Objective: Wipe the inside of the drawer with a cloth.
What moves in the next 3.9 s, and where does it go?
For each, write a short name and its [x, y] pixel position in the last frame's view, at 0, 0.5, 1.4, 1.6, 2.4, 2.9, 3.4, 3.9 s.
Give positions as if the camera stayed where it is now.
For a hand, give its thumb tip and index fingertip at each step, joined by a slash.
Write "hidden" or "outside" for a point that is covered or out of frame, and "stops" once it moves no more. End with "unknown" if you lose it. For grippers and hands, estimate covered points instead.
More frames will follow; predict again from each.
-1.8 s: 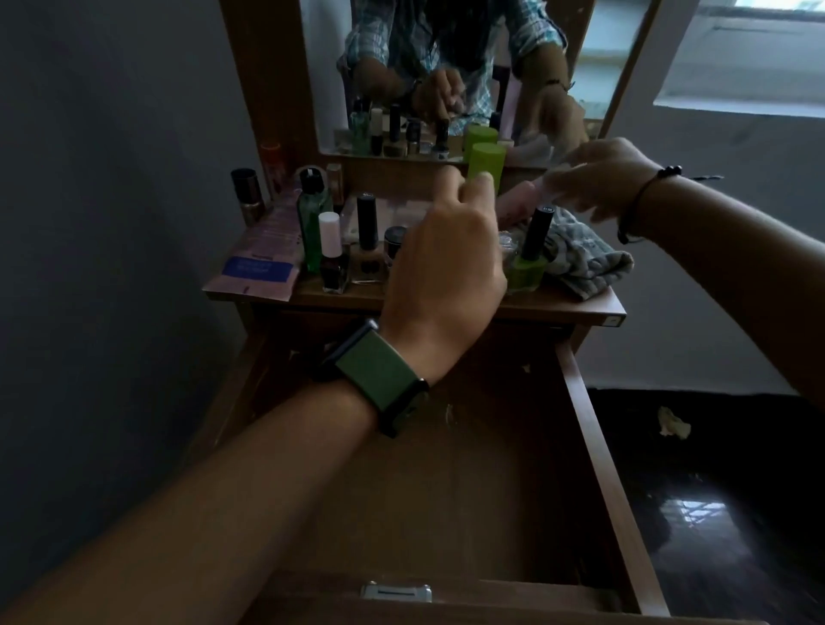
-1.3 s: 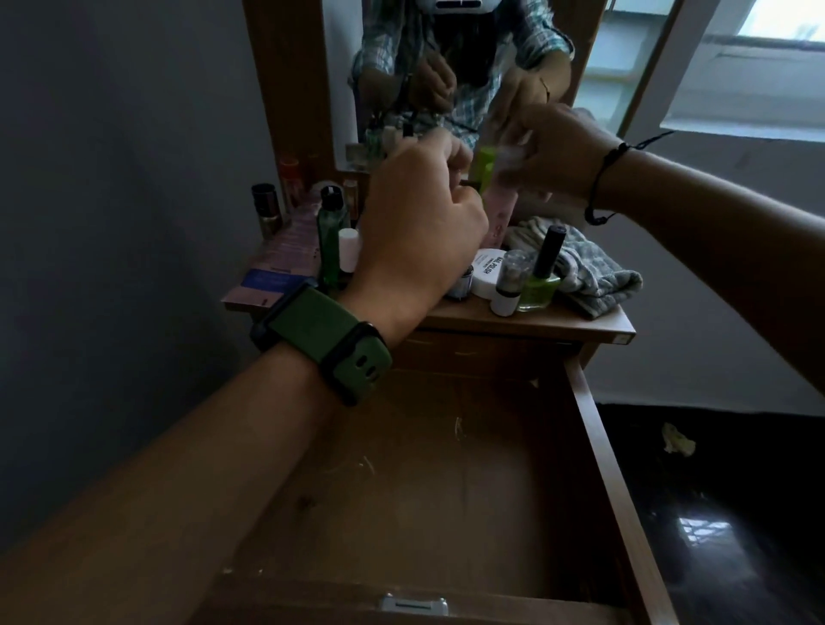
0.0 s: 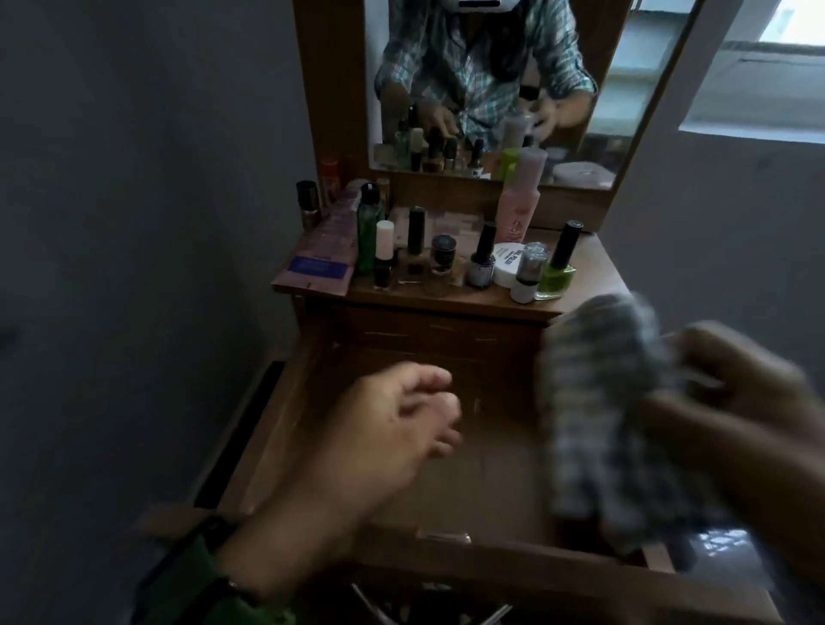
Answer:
checkered cloth: [612, 412] [472, 354] [433, 357] [457, 362] [312, 385] [307, 383] hidden hidden
left hand: [459, 397]/[470, 383] [371, 389]/[370, 335] [280, 447]/[297, 346] [283, 447]/[296, 344] [283, 428]/[300, 348] [272, 437]/[294, 357] unknown
right hand: [605, 406]/[623, 379] [487, 355]/[475, 345] [456, 365]/[448, 354] [494, 361]/[494, 351] [325, 369]/[319, 344] [333, 374]/[334, 322] unknown

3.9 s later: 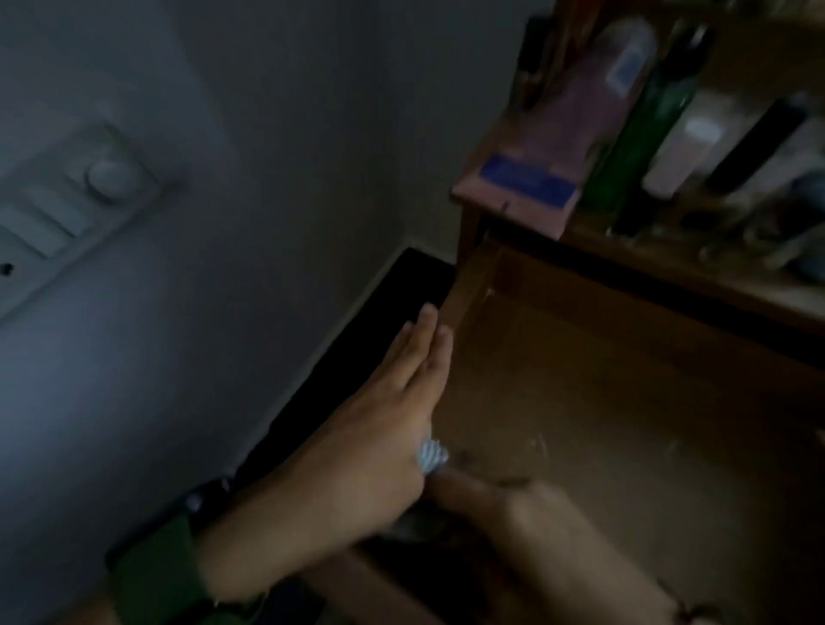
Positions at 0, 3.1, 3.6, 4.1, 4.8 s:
checkered cloth: hidden hidden hidden outside [505, 324]

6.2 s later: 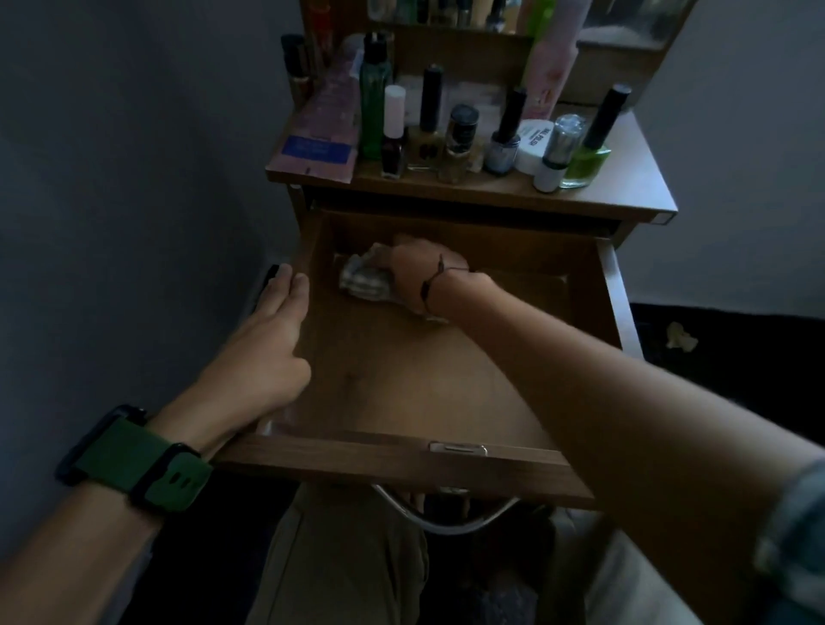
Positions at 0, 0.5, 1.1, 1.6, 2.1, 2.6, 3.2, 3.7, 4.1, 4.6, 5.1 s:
checkered cloth: [370, 276] [495, 386] [384, 295] [333, 396] [543, 344] [338, 288] [246, 373] [406, 260] [699, 264] [622, 119] [662, 74]
left hand: [287, 352]/[303, 262] [288, 353]/[304, 261] [287, 356]/[302, 263] [291, 354]/[305, 262] [287, 353]/[305, 260] [287, 351]/[305, 258] [185, 264]/[203, 234] [293, 292]/[280, 274] [313, 324]/[311, 296] [319, 337]/[311, 319] [323, 316]/[325, 333]
right hand: [375, 272]/[367, 259] [507, 423]/[490, 363] [369, 275]/[369, 255] [377, 405]/[389, 424] [526, 301]/[523, 303] [329, 261]/[347, 240] [272, 405]/[239, 371] [432, 243]/[429, 224] [711, 240]/[705, 187] [618, 98]/[636, 99] [659, 196]/[642, 174]

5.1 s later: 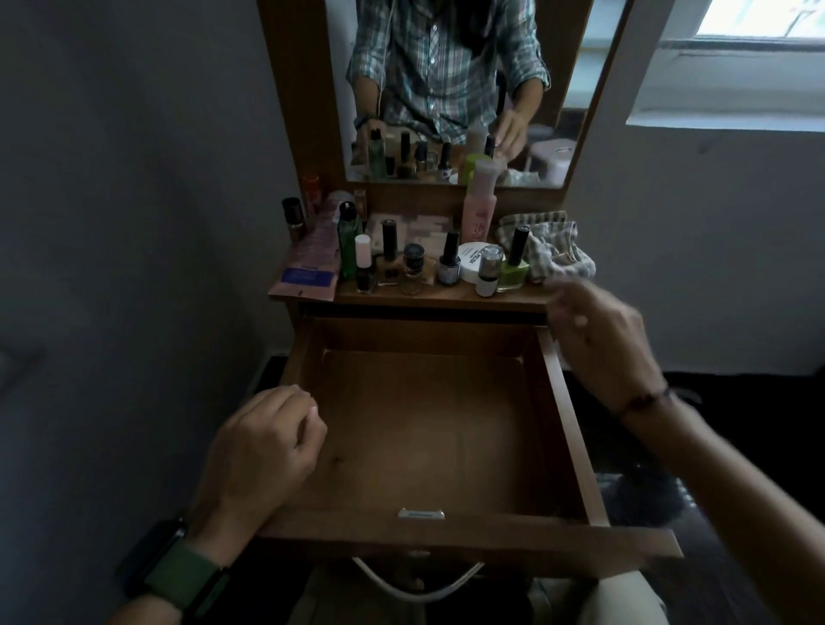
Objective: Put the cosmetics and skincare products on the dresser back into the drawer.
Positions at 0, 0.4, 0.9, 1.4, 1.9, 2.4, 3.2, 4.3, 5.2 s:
clear plastic box of small tubes: [410, 235] [410, 235] [410, 235] [410, 235] [386, 232] [386, 234] [376, 156] [408, 398] [428, 430]
left hand: [310, 408]/[313, 422] [316, 405]/[321, 414] [326, 225]/[341, 239] [355, 165]/[358, 175] [347, 183]/[354, 193] [329, 183]/[345, 192] [355, 156]/[354, 170] [370, 406]/[383, 384] [386, 407]/[383, 399]
right hand: [558, 302]/[546, 285] [524, 439]/[508, 438] [443, 189]/[427, 193] [391, 244]/[392, 227] [388, 252]/[379, 229] [388, 252]/[379, 225] [372, 166]/[389, 146] [455, 389]/[445, 378] [463, 414]/[476, 413]

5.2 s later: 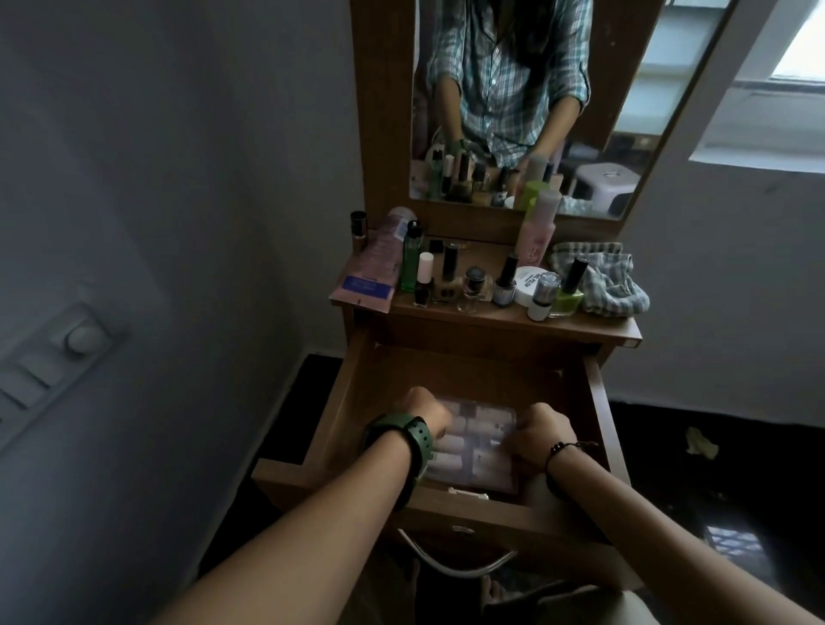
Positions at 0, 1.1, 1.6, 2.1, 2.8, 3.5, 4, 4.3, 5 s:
clear plastic box of small tubes: [469, 445] [462, 449] [462, 449] [462, 449] [462, 449] [462, 449] [462, 449] [453, 456] [457, 450]
pink Vaseline lotion tube: [376, 264] [379, 249] [381, 222] [376, 145] [600, 376] [449, 395] [393, 405] [399, 392] [394, 395]
left hand: [430, 417]/[426, 409] [350, 274]/[357, 274] [345, 233]/[337, 229] [337, 167]/[342, 165] [535, 292]/[557, 310] [435, 363]/[433, 361] [381, 375]/[379, 380] [395, 406]/[394, 391] [391, 424]/[394, 389]
right hand: [504, 433]/[515, 433] [386, 314]/[383, 283] [385, 281]/[373, 246] [388, 220]/[373, 187] [579, 358]/[582, 325] [452, 364]/[455, 374] [409, 371]/[413, 376] [425, 417]/[450, 387] [455, 463]/[446, 385]

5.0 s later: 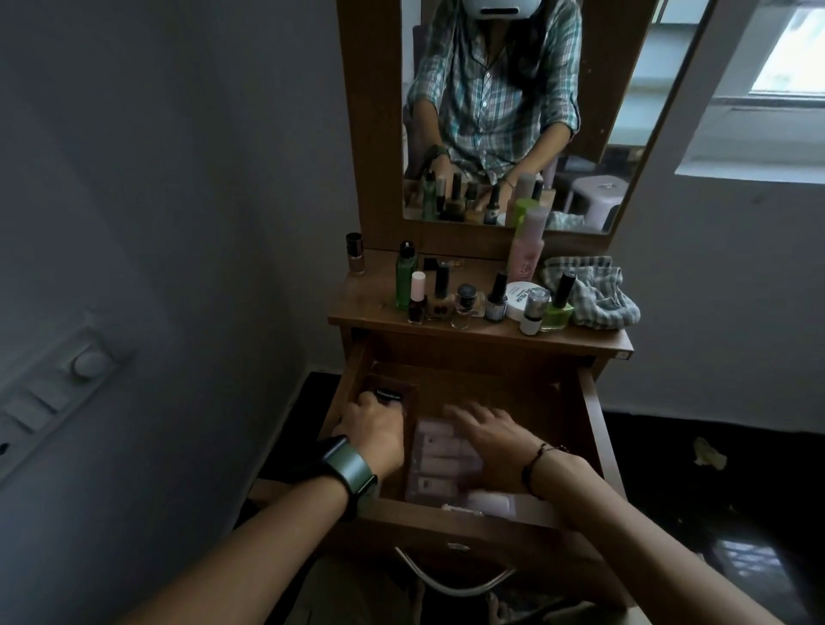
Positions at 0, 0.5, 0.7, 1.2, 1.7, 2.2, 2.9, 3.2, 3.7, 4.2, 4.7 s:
pink bottle with pale cap: [526, 249] [526, 249] [524, 240] [530, 239] [549, 353] [544, 400] [548, 395] [550, 393] [554, 409] stops
pink Vaseline lotion tube: [388, 412] [378, 439] stops
dark green bottle with black cap: [406, 274] [406, 274] [405, 278] [399, 281] [377, 326] [435, 395] [455, 385] [455, 381] [454, 374] [452, 366] [452, 366]
tall lime green bottle: hidden hidden hidden hidden [524, 247] [524, 247] [524, 247] [524, 247] [524, 247] [521, 254] [596, 196]
left hand: [387, 441]/[391, 406] [406, 234]/[400, 222] [429, 232]/[419, 230] [399, 232]/[394, 235] [384, 276]/[384, 271] [434, 369]/[453, 368] [444, 372]/[459, 362] [444, 372]/[466, 349] [467, 365]/[473, 355] [436, 250]/[452, 252] [437, 272]/[453, 264]
right hand: [452, 480]/[442, 401] [484, 174]/[469, 176] [526, 193]/[525, 181] [543, 200]/[528, 201] [573, 307]/[559, 308] [551, 403]/[547, 383] [545, 411]/[533, 403] [546, 423]/[533, 414] [573, 217]/[570, 230] [525, 236]/[525, 214] [598, 178]/[610, 147]

